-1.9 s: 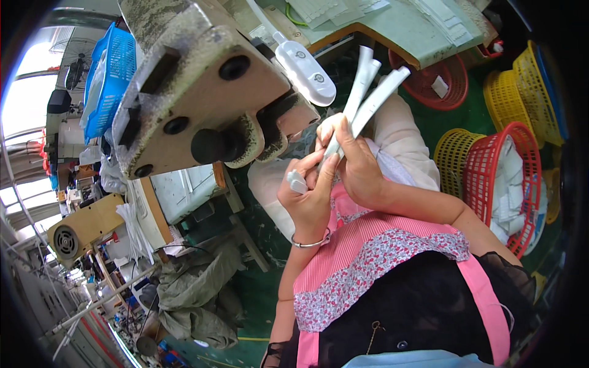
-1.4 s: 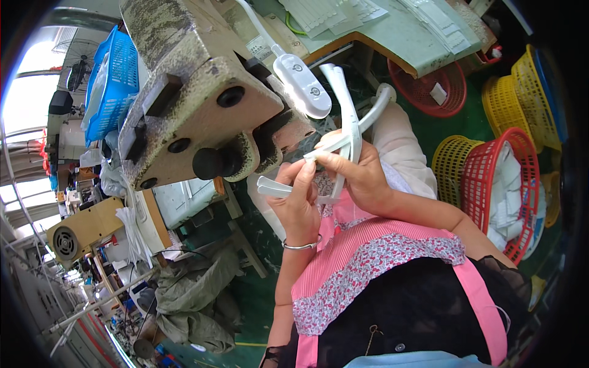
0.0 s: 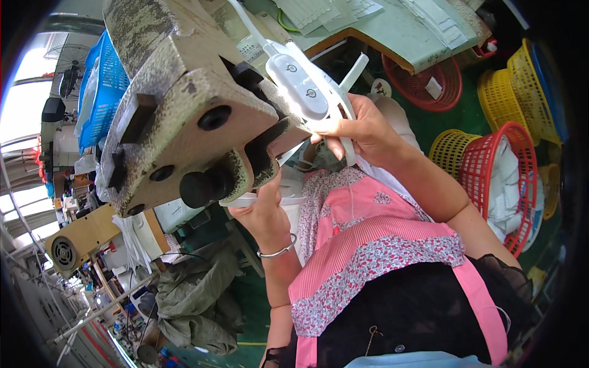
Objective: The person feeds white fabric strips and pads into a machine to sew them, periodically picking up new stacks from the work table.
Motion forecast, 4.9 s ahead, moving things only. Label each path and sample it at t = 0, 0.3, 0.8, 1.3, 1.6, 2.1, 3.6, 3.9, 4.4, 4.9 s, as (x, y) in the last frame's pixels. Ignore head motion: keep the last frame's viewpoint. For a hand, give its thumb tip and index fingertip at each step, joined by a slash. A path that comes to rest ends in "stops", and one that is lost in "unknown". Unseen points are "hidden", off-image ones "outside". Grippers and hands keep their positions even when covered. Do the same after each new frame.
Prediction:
bundle of white fabric strips: (258, 201) (253, 201) (260, 198) (249, 210) (241, 217) (244, 230) (276, 192) (271, 194) (265, 192) (255, 205)
small bunch of white fabric strips: (339, 106) (327, 124) (328, 120) (333, 111) (335, 113) (320, 131) (363, 108) (360, 110) (355, 107) (338, 96)
left hand: (271, 170)/(270, 171) (255, 178)/(258, 176) (266, 171)/(272, 168) (249, 187)/(259, 181) (234, 197)/(247, 191) (228, 215)/(240, 218) (294, 158)/(301, 157) (288, 160)/(293, 159) (283, 159)/(287, 158) (267, 175)/(272, 174)
right hand: (325, 129)/(315, 123) (305, 149)/(299, 142) (313, 141)/(306, 137) (323, 132)/(314, 126) (323, 133)/(316, 128) (297, 158)/(300, 157) (331, 150)/(329, 143) (326, 155)/(323, 150) (323, 149)/(317, 147) (322, 134)/(317, 135)

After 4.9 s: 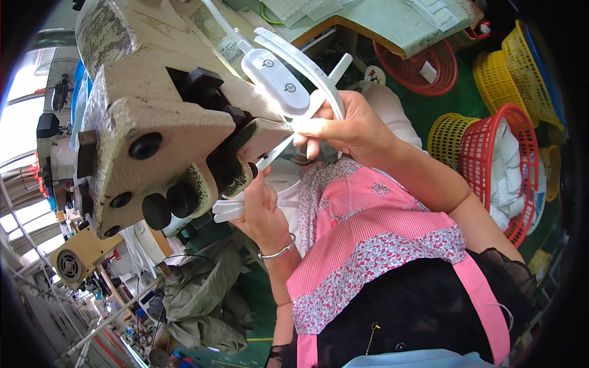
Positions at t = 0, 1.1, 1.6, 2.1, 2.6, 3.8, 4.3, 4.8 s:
bundle of white fabric strips: (247, 206) (246, 210) (240, 232) (223, 229) (262, 199) (257, 191) stops
small bunch of white fabric strips: (324, 87) (325, 94) (316, 118) (331, 111) (357, 118) (360, 140) (358, 137) (350, 109)
left hand: (257, 175)/(261, 173) (240, 184)/(251, 183) (215, 216)/(230, 214) (199, 216)/(218, 216) (284, 167)/(284, 162) (273, 157)/(276, 157) (267, 161)/(270, 158) (272, 156)/(270, 156)
right hand: (309, 128)/(304, 130) (308, 124)/(303, 125) (286, 151)/(288, 149) (313, 126)/(308, 143) (316, 147)/(307, 144) (313, 156)/(310, 153) (306, 157)/(305, 154) (310, 137)/(307, 135)

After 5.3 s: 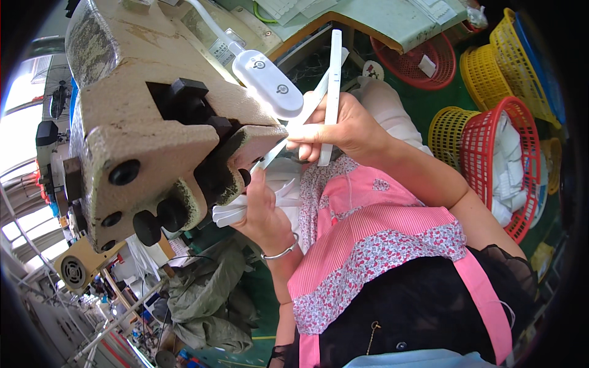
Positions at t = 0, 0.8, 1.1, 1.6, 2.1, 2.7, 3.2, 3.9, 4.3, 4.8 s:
bundle of white fabric strips: (244, 208) (254, 211) (262, 197) (254, 204) (247, 216) (240, 217) (232, 221) (265, 207) (264, 192) (260, 194)
small bunch of white fabric strips: (331, 99) (317, 103) (342, 104) (329, 110) (341, 114) (311, 115) (303, 136) (333, 137) (339, 121) (334, 143)
left hand: (256, 173)/(256, 174) (228, 232)/(237, 180) (274, 163)/(268, 163) (251, 173)/(264, 171) (230, 197)/(244, 193) (214, 212)/(227, 211) (192, 231)/(201, 219) (282, 179)/(283, 183) (282, 158)/(283, 155) (273, 156)/(273, 156)
right hand: (299, 135)/(294, 134) (288, 148)/(283, 146) (305, 138)/(301, 137) (290, 145)/(290, 143) (301, 131)/(296, 131) (277, 159)/(282, 163) (279, 168)/(279, 175) (306, 149)/(303, 160) (311, 139)/(308, 140) (307, 151)/(304, 148)

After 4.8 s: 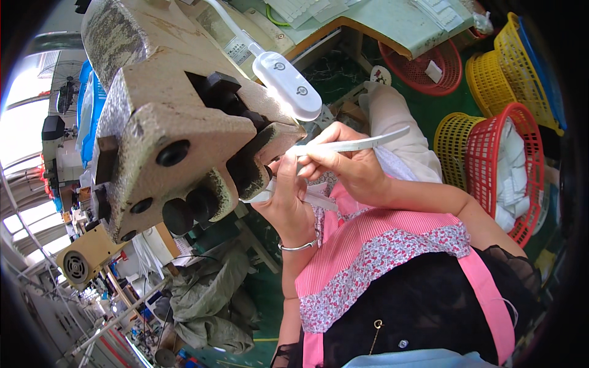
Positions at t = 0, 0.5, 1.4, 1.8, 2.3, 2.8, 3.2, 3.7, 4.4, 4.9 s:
bundle of white fabric strips: (271, 194) (268, 193) (265, 193) (264, 198) (233, 219) (265, 195) (262, 204) (246, 220) (187, 215) (184, 211)
small bunch of white fabric strips: (345, 145) (345, 151) (345, 131) (330, 107) (310, 127) (312, 124) (296, 143) (273, 168) hidden hidden
left hand: (285, 157)/(285, 157) (279, 159)/(277, 159) (276, 161)/(276, 161) (280, 160)/(278, 162) (241, 193)/(242, 188) (278, 157)/(277, 164) (265, 177)/(269, 181) (239, 201)/(247, 207) (162, 201)/(177, 201) (173, 154)/(163, 146)
right hand: (318, 152)/(315, 150) (315, 157)/(312, 153) (309, 144)/(306, 141) (324, 118)/(317, 124) (306, 140)/(299, 142) (305, 141)/(299, 141) (317, 126)/(312, 126) (311, 135)/(305, 139) (328, 145)/(330, 148) outside

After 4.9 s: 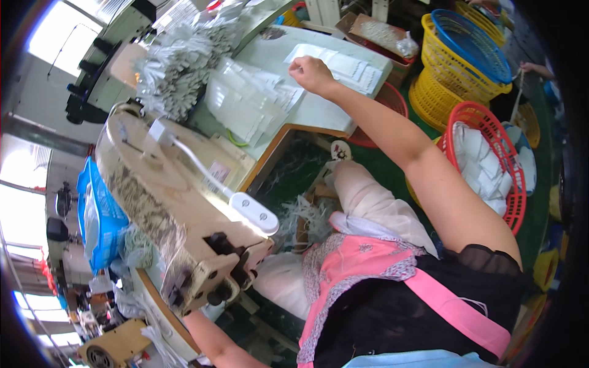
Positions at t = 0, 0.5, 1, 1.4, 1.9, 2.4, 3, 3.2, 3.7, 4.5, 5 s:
white ribbed pad of fabric strips: (335, 66) (323, 53) (323, 59) (324, 66) (369, 18) (342, 220) (297, 250) (297, 250) (296, 248) (293, 241) (291, 246)
left hand: (180, 265)/(170, 259) (193, 268)/(180, 264) (248, 287)/(231, 284) (358, 197)/(348, 177) (379, 124)/(359, 89) (328, 219)/(328, 207) (275, 256)/(281, 254) (274, 256)/(281, 255) (272, 255)/(280, 259) (269, 257)/(277, 267) (267, 259)/(272, 261)
right hand: (296, 71)/(298, 66) (322, 61)/(328, 42) (315, 48)/(316, 36) (318, 61)/(320, 54) outside (350, 219)/(337, 208) (303, 251)/(295, 242) (303, 251)/(294, 242) (300, 250)/(293, 243) (294, 244)/(287, 236) (295, 251)/(289, 243)

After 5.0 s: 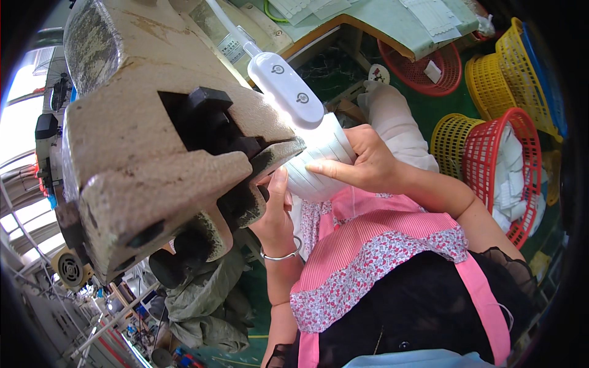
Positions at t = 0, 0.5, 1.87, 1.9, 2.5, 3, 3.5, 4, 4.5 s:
white ribbed pad of fabric strips: (315, 161) (308, 168) (295, 179) (295, 179) (292, 184) (304, 191) (288, 193) (325, 181) (342, 165)
left hand: (276, 169)/(281, 174) (263, 170)/(264, 169) (258, 168)/(250, 160) (259, 170)/(251, 162) (258, 166)/(245, 157) (257, 170)/(251, 166) (255, 173)/(239, 161) (280, 168)/(280, 164) (279, 168)/(289, 170)
right hand: (318, 169)/(312, 155) (309, 178)/(303, 161) (298, 177)/(294, 171) (298, 178)/(294, 173) (295, 177)/(297, 175) (293, 173)/(302, 166) (286, 179)/(308, 175) (302, 175)/(320, 154) (394, 143)/(393, 136)

